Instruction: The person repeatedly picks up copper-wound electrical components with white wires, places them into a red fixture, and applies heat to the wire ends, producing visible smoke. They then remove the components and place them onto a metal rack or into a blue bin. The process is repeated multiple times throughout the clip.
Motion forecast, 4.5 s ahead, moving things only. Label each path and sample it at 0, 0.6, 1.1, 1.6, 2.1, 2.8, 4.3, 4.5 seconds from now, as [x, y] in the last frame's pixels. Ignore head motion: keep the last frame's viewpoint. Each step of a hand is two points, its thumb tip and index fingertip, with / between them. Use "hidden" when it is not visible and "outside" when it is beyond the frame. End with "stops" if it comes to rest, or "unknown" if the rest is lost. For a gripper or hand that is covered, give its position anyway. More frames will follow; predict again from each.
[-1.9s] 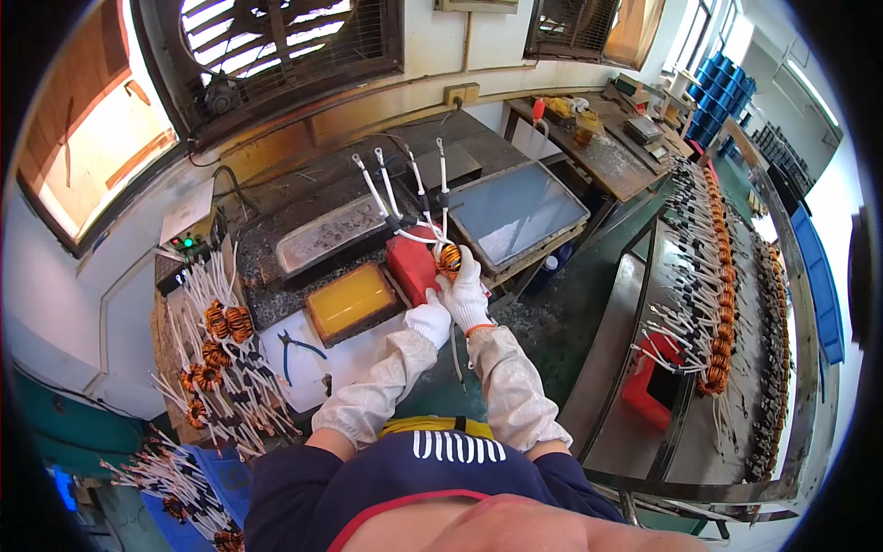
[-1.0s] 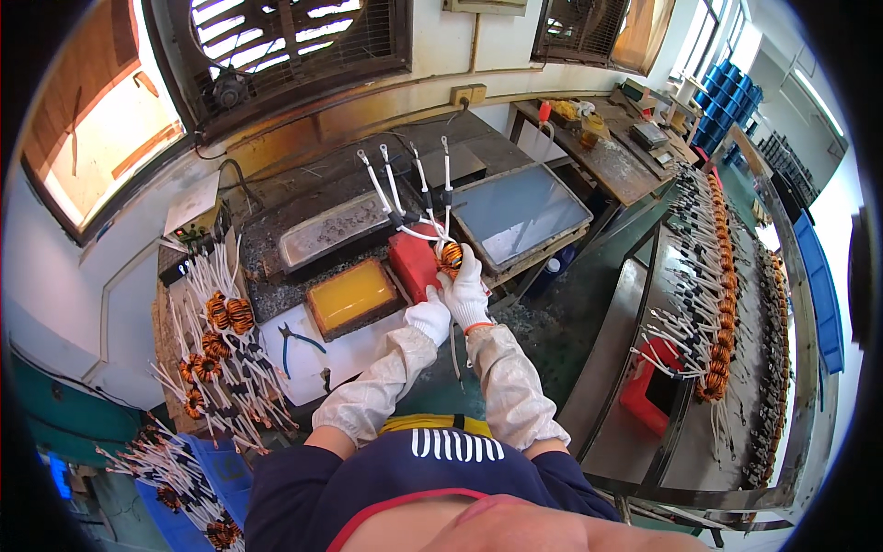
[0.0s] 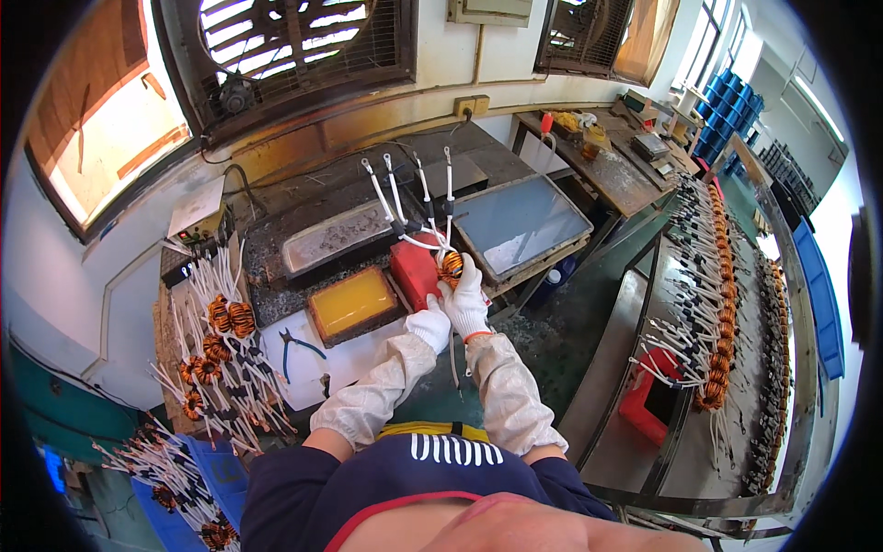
left hand: [439, 316]/[422, 295] [439, 318]/[423, 294] [439, 317]/[423, 295] [440, 318]/[423, 295] [440, 319]/[424, 295] [450, 245]/[467, 222] [402, 224]/[401, 218] [424, 265]/[420, 256]

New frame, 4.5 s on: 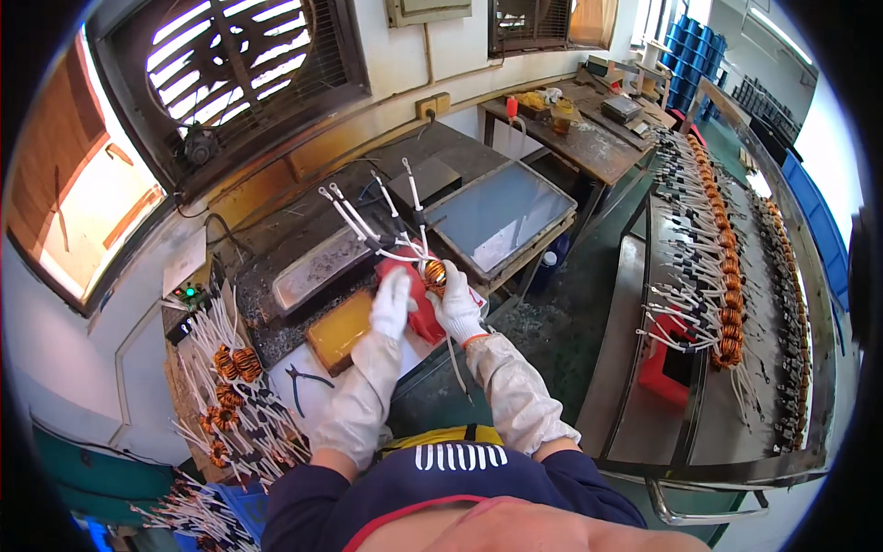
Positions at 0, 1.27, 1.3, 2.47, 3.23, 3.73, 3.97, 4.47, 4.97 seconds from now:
copper-wound coil with white wires: [435, 272] [541, 284] [541, 284] [658, 350] [722, 394] [725, 381] [726, 364] stops
left hand: [406, 280]/[401, 270] [435, 331]/[432, 306] [434, 331]/[431, 305] [428, 329]/[425, 305] stops
right hand: [431, 294]/[447, 259] [545, 288]/[553, 266] [545, 288]/[553, 266] [663, 352]/[662, 339] [722, 401]/[739, 389] [710, 378]/[740, 388] [712, 364]/[741, 372] [686, 385]/[706, 376] [558, 445]/[560, 437]

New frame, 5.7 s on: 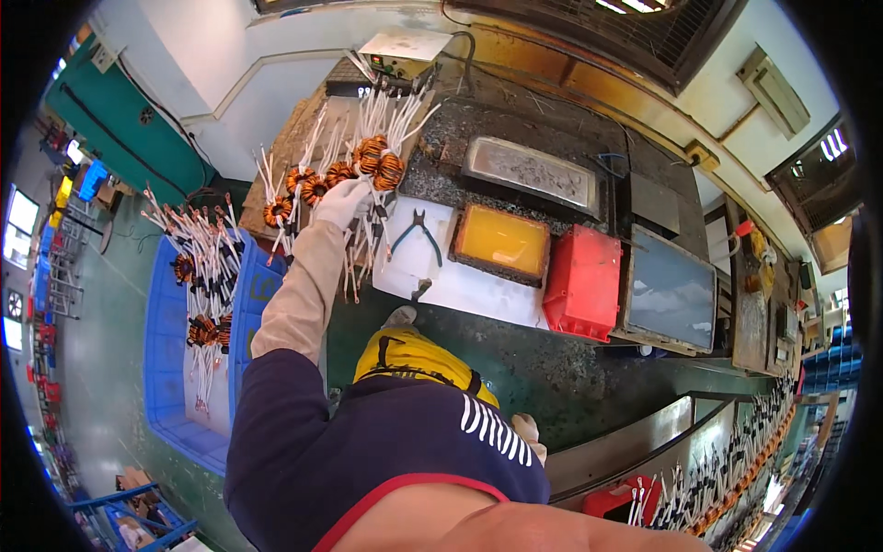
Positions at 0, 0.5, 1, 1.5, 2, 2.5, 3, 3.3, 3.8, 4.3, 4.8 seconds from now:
copper-wound coil with white wires: [370, 155] [379, 149] [366, 151] [342, 145] [574, 267] [613, 294] [607, 294] [606, 292] [604, 291] [603, 283] [599, 283]
left hand: [368, 188]/[371, 188] [383, 165]/[361, 164] [372, 153]/[371, 154] [349, 154]/[351, 150] [561, 285]/[566, 256] [600, 306]/[603, 284] [554, 351]/[560, 341] [518, 310]/[522, 310] [524, 235]/[532, 241] [535, 251]/[544, 247] [517, 234]/[534, 237]
right hand: [514, 415]/[515, 413] [508, 405]/[507, 404] [506, 408]/[508, 407] [509, 401]/[510, 400] [514, 403]/[520, 400] [498, 435]/[502, 432] [618, 340]/[625, 327] [617, 285]/[627, 271] [602, 293]/[618, 278] [597, 282]/[616, 272] [595, 291]/[608, 265]

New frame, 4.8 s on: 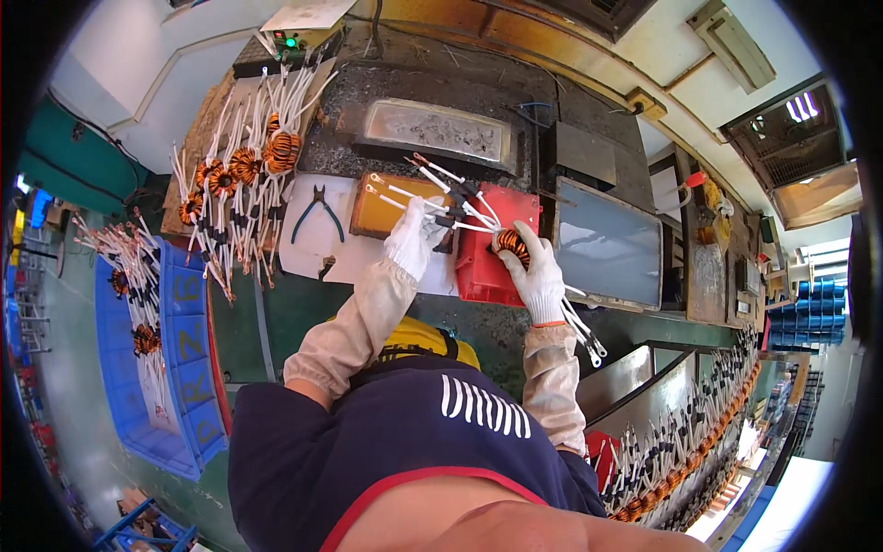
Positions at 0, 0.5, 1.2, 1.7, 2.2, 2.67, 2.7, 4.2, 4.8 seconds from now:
left hand: [413, 200]/[434, 201] [415, 204]/[434, 207] [467, 217]/[486, 195] [474, 214]/[491, 194] [474, 214]/[491, 192] [471, 221]/[484, 196] [471, 221]/[485, 196] [471, 226]/[483, 200] [451, 220]/[458, 227]

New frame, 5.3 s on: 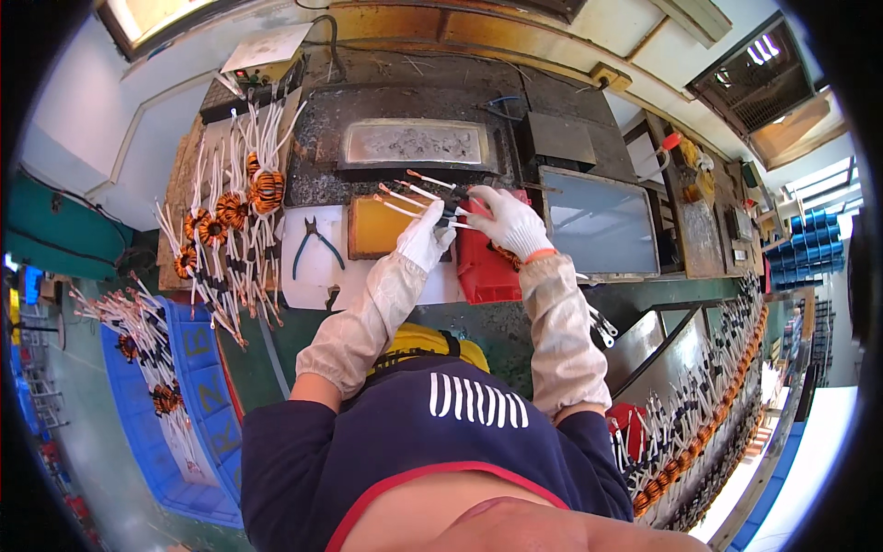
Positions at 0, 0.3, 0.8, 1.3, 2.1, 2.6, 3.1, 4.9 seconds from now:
copper-wound coil with white wires: [506, 251] [502, 246] [501, 225] [498, 214] [494, 209] [493, 206] [494, 207] [510, 237]
left hand: [434, 204]/[443, 206] [440, 203]/[445, 203] [455, 171]/[458, 169] [458, 166]/[463, 165] [455, 166]/[462, 167] [453, 169]/[457, 168] [453, 169]/[458, 171] [476, 180]/[479, 183]
right hand: [474, 218]/[481, 197] [472, 213]/[476, 203] [477, 180]/[487, 174] [478, 173]/[486, 169] [470, 174]/[485, 172] [471, 176]/[484, 175] [472, 177]/[485, 177] [492, 192]/[505, 192]

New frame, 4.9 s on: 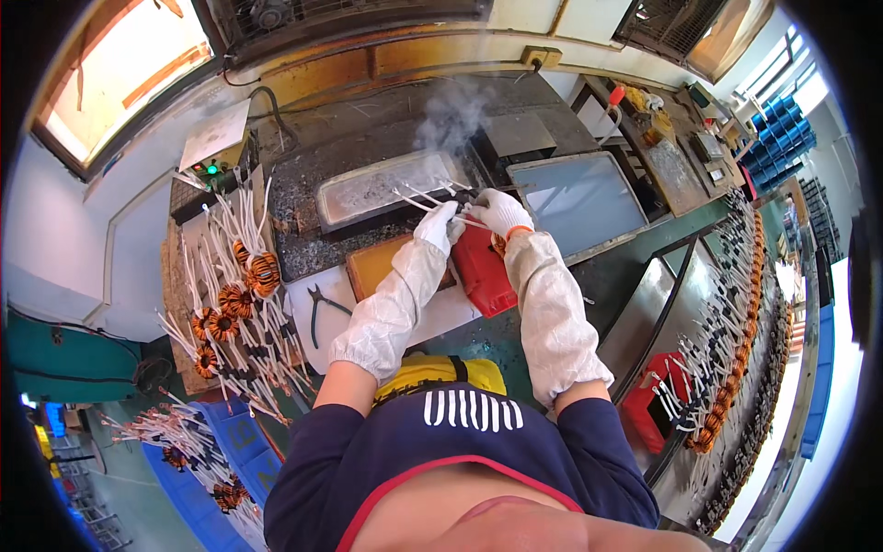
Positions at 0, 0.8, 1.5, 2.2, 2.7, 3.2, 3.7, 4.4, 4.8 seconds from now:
copper-wound coil with white wires: [499, 243] [523, 246] [524, 250] [525, 244] [530, 238] [534, 235] [538, 233] [538, 236] [540, 225]
left hand: [450, 202]/[453, 203] [437, 255]/[445, 252] [394, 358]/[398, 352] [385, 406]/[384, 398] [264, 450]/[238, 452] [257, 439]/[235, 441] [247, 436]/[240, 439] [250, 435]/[239, 438] [325, 466]/[307, 456]
right hand: [469, 209]/[480, 204] [513, 251]/[534, 230] [515, 256]/[539, 239] [518, 253]/[541, 234] [523, 244]/[545, 226] [527, 239]/[547, 223] [531, 237]/[550, 221] [530, 240]/[551, 224] [535, 230]/[551, 216]

